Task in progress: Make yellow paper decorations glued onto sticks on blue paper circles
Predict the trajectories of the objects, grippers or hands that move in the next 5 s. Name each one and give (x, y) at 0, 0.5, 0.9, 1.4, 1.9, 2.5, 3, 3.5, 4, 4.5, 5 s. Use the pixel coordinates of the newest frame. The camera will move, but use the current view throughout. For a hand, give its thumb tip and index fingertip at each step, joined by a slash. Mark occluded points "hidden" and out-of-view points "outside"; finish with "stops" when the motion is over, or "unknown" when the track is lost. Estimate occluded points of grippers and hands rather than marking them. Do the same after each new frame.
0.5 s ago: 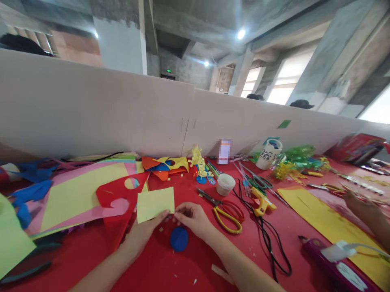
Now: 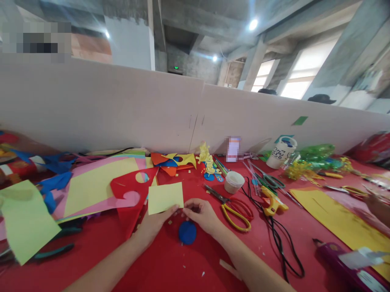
left hand: (178, 205)/(178, 200) (179, 207)/(178, 206) (179, 206)/(178, 206) (179, 205)/(178, 205) (180, 206)/(179, 205) (180, 209)/(179, 205) (180, 208)/(179, 206) (180, 207)/(179, 206) (180, 207)/(180, 207) (180, 208)/(180, 210) (180, 207)/(181, 210)

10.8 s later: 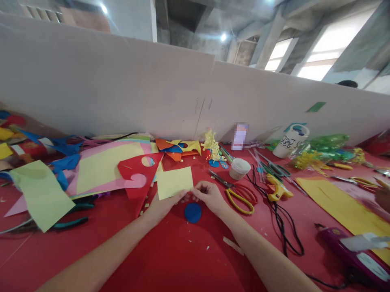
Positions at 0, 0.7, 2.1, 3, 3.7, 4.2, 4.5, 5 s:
small pale yellow paper rectangle: (175, 182) (181, 175) (183, 178) (183, 179) (185, 184) stops
left hand: (188, 190)/(188, 190) (167, 176)/(176, 174) (180, 184)/(181, 180) (179, 184)/(181, 181) (185, 191)/(186, 187) stops
right hand: (191, 190)/(195, 195) (196, 183)/(197, 186) (204, 178)/(201, 182) (202, 181)/(201, 183) (202, 179)/(203, 183) (202, 181)/(200, 184) (202, 181)/(200, 183) (200, 184)/(201, 185)

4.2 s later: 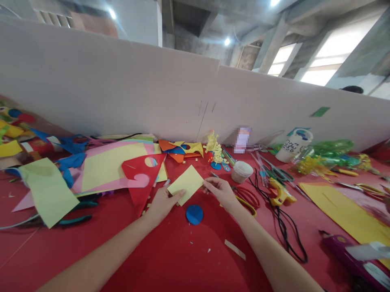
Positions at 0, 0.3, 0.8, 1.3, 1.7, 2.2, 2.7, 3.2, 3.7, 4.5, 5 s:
small pale yellow paper rectangle: (186, 185) (186, 185) (185, 187) (186, 187) (183, 199) (176, 213) (176, 213) (177, 222) (179, 218) (182, 218) (186, 225)
thin wooden stick: hidden hidden hidden hidden hidden (181, 197) (179, 189) hidden hidden hidden hidden
left hand: (187, 191)/(187, 188) (187, 191)/(187, 188) (188, 193)/(188, 188) (189, 193)/(190, 190) (182, 181)/(184, 168) (190, 203)/(190, 204) (188, 192)/(188, 194) (188, 199)/(186, 204) (187, 195)/(185, 199) (186, 198)/(183, 202) (185, 201)/(183, 204)
right hand: (204, 182)/(202, 185) (204, 183)/(202, 185) (202, 185)/(203, 187) (199, 189)/(207, 190) (193, 204)/(202, 201) (186, 214)/(195, 209) (189, 196)/(190, 200) (187, 204)/(190, 206) (187, 197)/(190, 204) (187, 200)/(189, 204) (185, 202)/(189, 204)

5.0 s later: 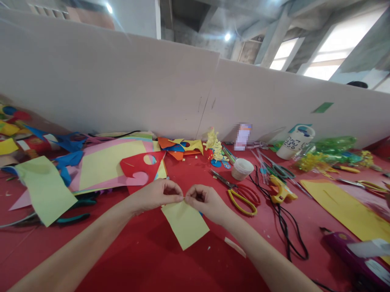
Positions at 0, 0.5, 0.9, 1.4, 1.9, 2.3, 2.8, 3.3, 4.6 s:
small pale yellow paper rectangle: (185, 223) (183, 219) (185, 224) (181, 226) (181, 227) (185, 226) (186, 231) stops
left hand: (184, 199)/(182, 202) (181, 199)/(181, 201) (183, 199)/(180, 204) (180, 203)/(179, 205) (180, 205)/(179, 208) (180, 205)/(180, 208) (180, 210)/(180, 212) (181, 209)/(180, 210) (180, 212)/(180, 212)
right hand: (184, 200)/(188, 202) (185, 197)/(189, 203) (186, 201)/(187, 204) (181, 202)/(187, 208) (182, 206)/(186, 207) (182, 203)/(186, 208) (182, 209)/(186, 210) (183, 207)/(186, 211) (183, 209)/(184, 215)

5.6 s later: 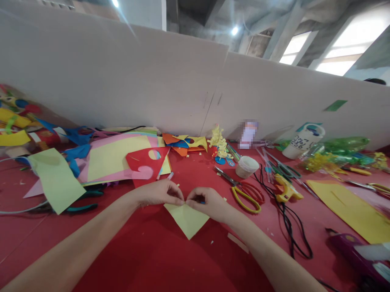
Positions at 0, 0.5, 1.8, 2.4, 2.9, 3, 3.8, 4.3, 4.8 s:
small pale yellow paper rectangle: (187, 218) (188, 211) (191, 199) (191, 206) (189, 212) (189, 212) (180, 246) (180, 252) (182, 253)
thin wooden stick: hidden hidden (134, 158) (183, 183) (182, 193) (181, 193) (173, 223) (166, 230) (165, 232)
left hand: (185, 205)/(184, 207) (186, 196)/(185, 194) (128, 143)/(131, 145) (186, 180)/(185, 190) (185, 196)/(185, 201) (184, 197)/(185, 201) (176, 226)/(176, 230) (177, 232)/(177, 236) (176, 233)/(177, 237)
right hand: (187, 203)/(187, 206) (188, 198)/(189, 202) (193, 188)/(194, 192) (191, 191)/(193, 197) (189, 195)/(189, 200) (189, 195)/(189, 200) (181, 224)/(180, 227) (183, 231)/(181, 235) (183, 231)/(183, 239)

